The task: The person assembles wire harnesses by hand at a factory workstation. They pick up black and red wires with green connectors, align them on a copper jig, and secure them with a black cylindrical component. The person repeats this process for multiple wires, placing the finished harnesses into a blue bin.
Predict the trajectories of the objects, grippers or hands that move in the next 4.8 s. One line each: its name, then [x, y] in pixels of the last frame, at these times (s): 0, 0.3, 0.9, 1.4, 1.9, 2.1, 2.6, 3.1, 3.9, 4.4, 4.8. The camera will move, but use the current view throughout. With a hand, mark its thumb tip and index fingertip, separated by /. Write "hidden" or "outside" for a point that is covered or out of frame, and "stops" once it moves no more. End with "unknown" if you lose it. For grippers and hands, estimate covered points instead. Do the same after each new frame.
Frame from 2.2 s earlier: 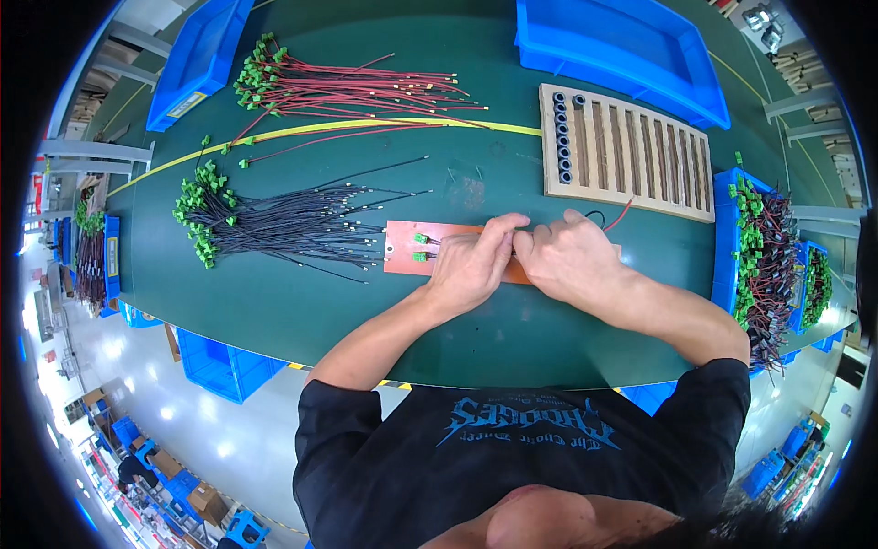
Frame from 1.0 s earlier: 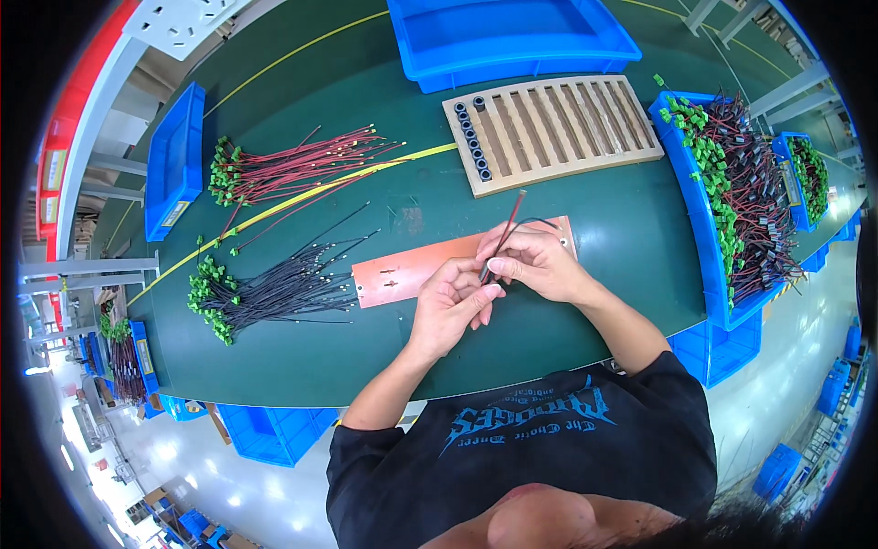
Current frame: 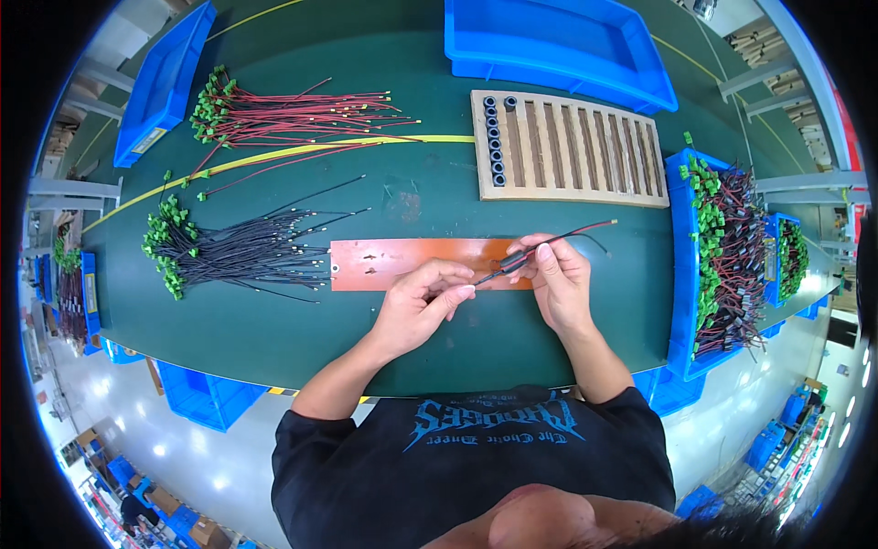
red and black wire harness with green connectors and black ferrite core: [513, 262] [517, 269] [472, 280] [473, 284] [480, 292] [478, 291] [475, 292] [478, 296] [473, 289] stops
left hand: [464, 291]/[467, 275] [481, 306]/[485, 292] [470, 292]/[469, 268] [472, 294]/[472, 273] [474, 300]/[478, 280] [476, 299]/[477, 279] [472, 301]/[477, 280] [474, 304]/[480, 284] [469, 302]/[463, 276] [465, 302]/[465, 288] [453, 291]/[455, 279]
right hand: [545, 247]/[521, 243] [542, 249]/[522, 244] [504, 277]/[491, 276] [502, 283]/[498, 279] [502, 289]/[501, 293] [503, 286]/[504, 291] [500, 289]/[502, 291] [499, 292]/[502, 294] [489, 297]/[482, 274] [487, 294]/[485, 270] [484, 297]/[484, 267]

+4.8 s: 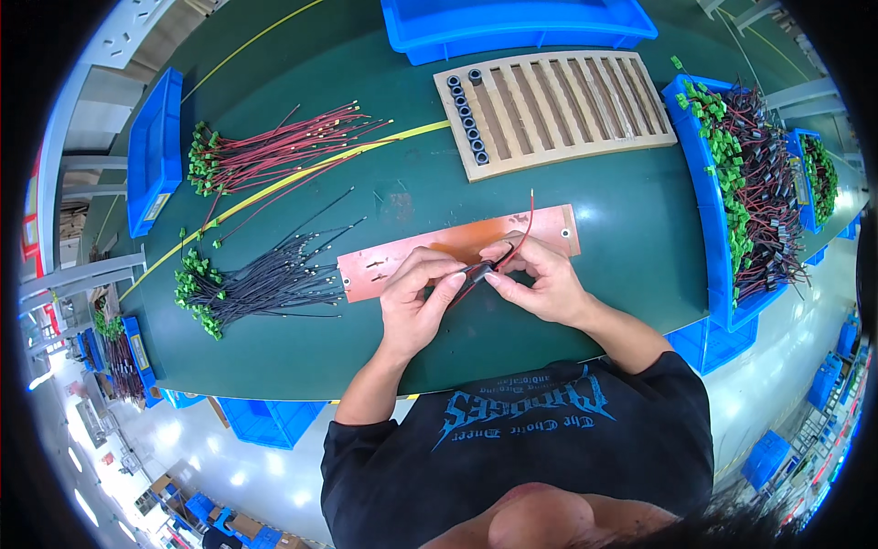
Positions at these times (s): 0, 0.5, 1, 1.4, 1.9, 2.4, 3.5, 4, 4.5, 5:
left hand: [460, 280]/[459, 268] [472, 293]/[468, 282] [467, 294]/[467, 280] [470, 293]/[469, 277] [482, 302]/[481, 285] [471, 288]/[471, 278] [468, 276]/[463, 265] [474, 277]/[464, 262] [473, 281]/[463, 271] [482, 285]/[471, 274]
right hand: [492, 280]/[486, 250] [493, 283]/[483, 256] [493, 282]/[484, 256] [492, 279]/[482, 257] [493, 279]/[485, 257] [491, 285]/[487, 275] [493, 278]/[492, 268] [513, 246]/[511, 241] [580, 196]/[576, 201] [526, 254]/[525, 235]

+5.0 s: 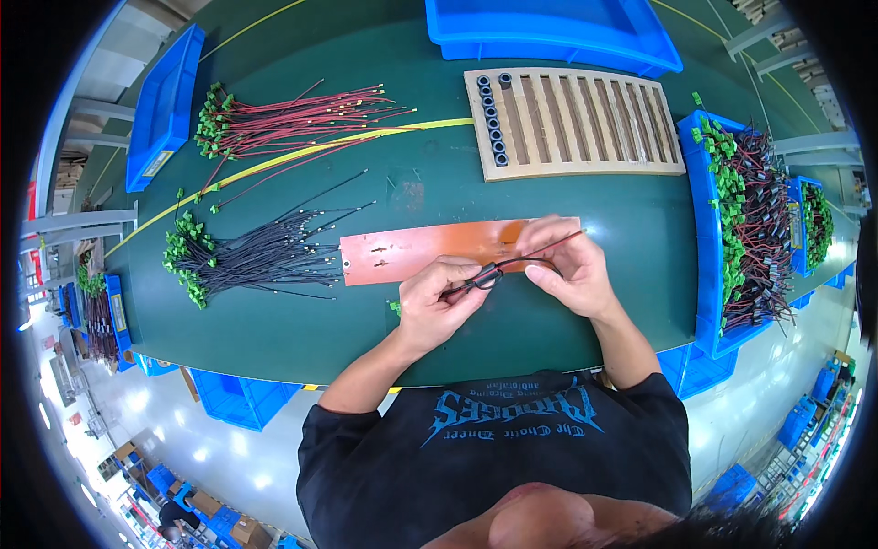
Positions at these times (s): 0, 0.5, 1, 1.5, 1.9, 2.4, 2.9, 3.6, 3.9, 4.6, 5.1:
red and black wire harness with green connectors and black ferrite core: [486, 274] [492, 278] [493, 282] [493, 280] [489, 280] [496, 289] [490, 285] [495, 295] [544, 253] [557, 246] [496, 284]
left hand: [483, 285]/[475, 271] [494, 291]/[489, 266] [502, 291]/[500, 266] [499, 293]/[505, 260] [481, 260]/[512, 275] [495, 291]/[515, 275] [486, 287]/[505, 269] [483, 284]/[512, 277] [511, 312]/[528, 291] [510, 366]/[520, 342] [493, 285]/[509, 286]
right hand: [532, 258]/[535, 240] [515, 270]/[513, 261] [527, 246]/[522, 256] [531, 247]/[518, 259] [524, 221]/[499, 236] [512, 217]/[497, 238] [521, 223]/[503, 226] [526, 217]/[504, 218] [592, 179]/[570, 179] [598, 171]/[577, 179] [522, 224]/[493, 228]

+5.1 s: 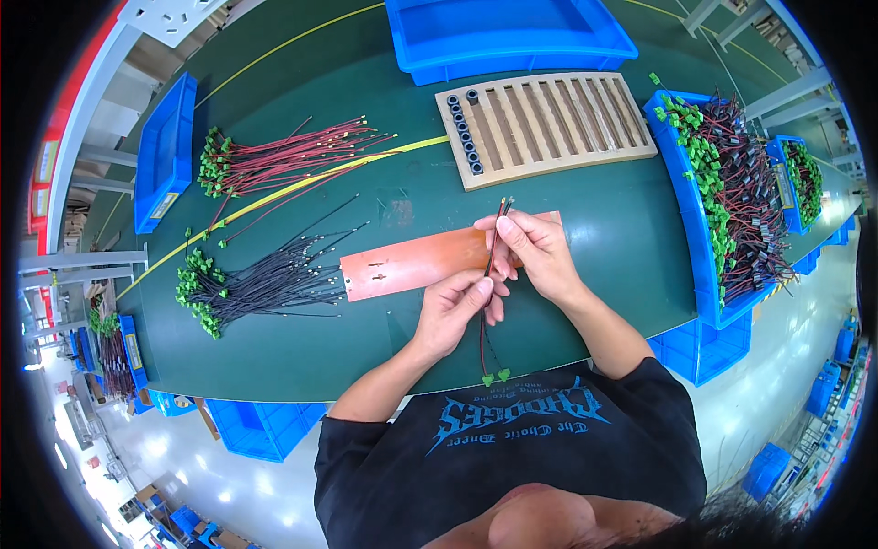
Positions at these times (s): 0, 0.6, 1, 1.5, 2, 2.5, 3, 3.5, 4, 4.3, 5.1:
red and black wire harness with green connectors and black ferrite core: [487, 283] [474, 291] [473, 288] [501, 242] [475, 243] [475, 243] [474, 242] [474, 245] [475, 251] [475, 251] [485, 287]
left hand: [484, 285]/[500, 285] [467, 268]/[486, 277] [468, 268]/[491, 268] [398, 307]/[397, 284] [359, 276]/[361, 265] [358, 270]/[360, 260] [358, 270]/[359, 261] [363, 265]/[362, 258] [362, 267]/[362, 259] [358, 268]/[354, 259] [470, 292]/[467, 271]
right hand: [502, 223]/[477, 232] [505, 221]/[488, 236] [498, 231]/[486, 243] [558, 210]/[539, 217] [533, 223]/[516, 227] [533, 224]/[515, 228] [529, 225]/[513, 229] [521, 238]/[519, 241] [522, 245]/[521, 241] [526, 240]/[517, 245] [514, 233]/[493, 240]

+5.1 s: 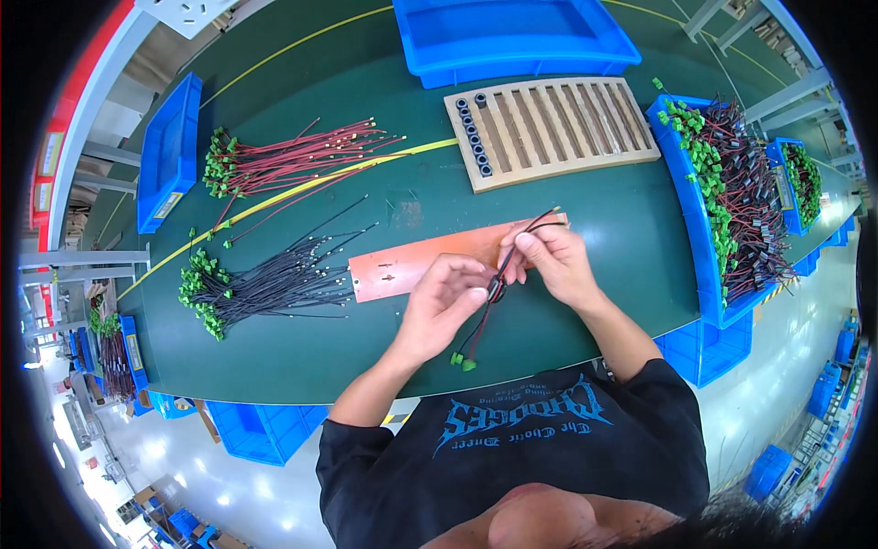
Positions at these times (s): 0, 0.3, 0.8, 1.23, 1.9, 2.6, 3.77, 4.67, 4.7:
red and black wire harness with green connectors and black ferrite core: [495, 288] [491, 290] [491, 295] [491, 294] [530, 246] [552, 220] [552, 206] stops
left hand: [480, 292]/[477, 272] [481, 281]/[488, 274] [480, 285]/[489, 279] [481, 281]/[491, 282] [479, 275]/[497, 282] [527, 315]/[518, 332] [520, 330]/[542, 313] [527, 345]/[540, 331] [528, 345]/[541, 332]
right hand: [523, 234]/[503, 242] [512, 232]/[486, 242] [504, 250]/[492, 257] [498, 275]/[495, 280] [542, 224]/[529, 232] [560, 184]/[542, 211] [562, 179]/[546, 197] [557, 178]/[537, 202] [556, 178]/[537, 203]

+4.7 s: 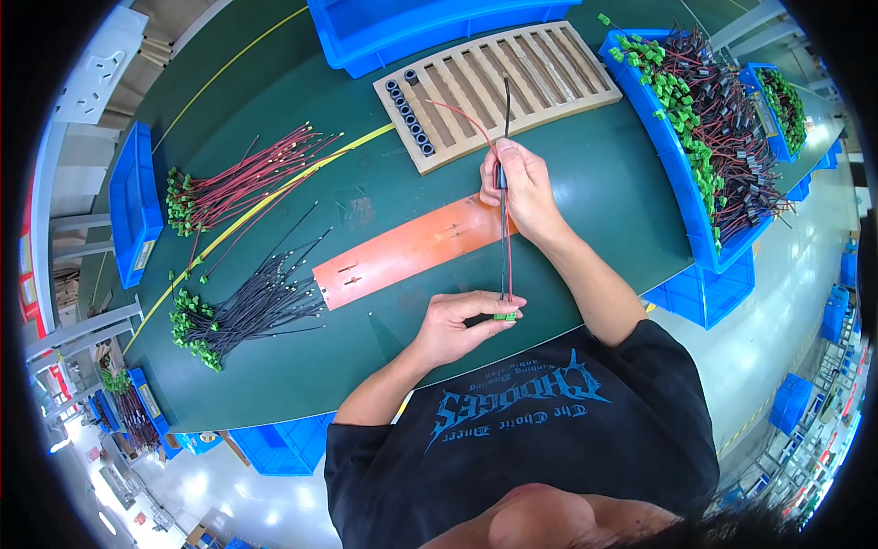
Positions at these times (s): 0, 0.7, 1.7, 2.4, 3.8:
red and black wire harness with green connectors and black ferrite core: [501, 178] [496, 177] [488, 206] [458, 256] [755, 202]
left hand: [507, 322]/[517, 307] [507, 312]/[511, 299] [495, 295]/[474, 255] [463, 261]/[473, 246] [473, 278]/[472, 267]
right hand: [502, 141]/[487, 171] [503, 138]/[483, 153] [500, 149]/[474, 166] [468, 186]/[445, 211] [785, 163]/[774, 164]

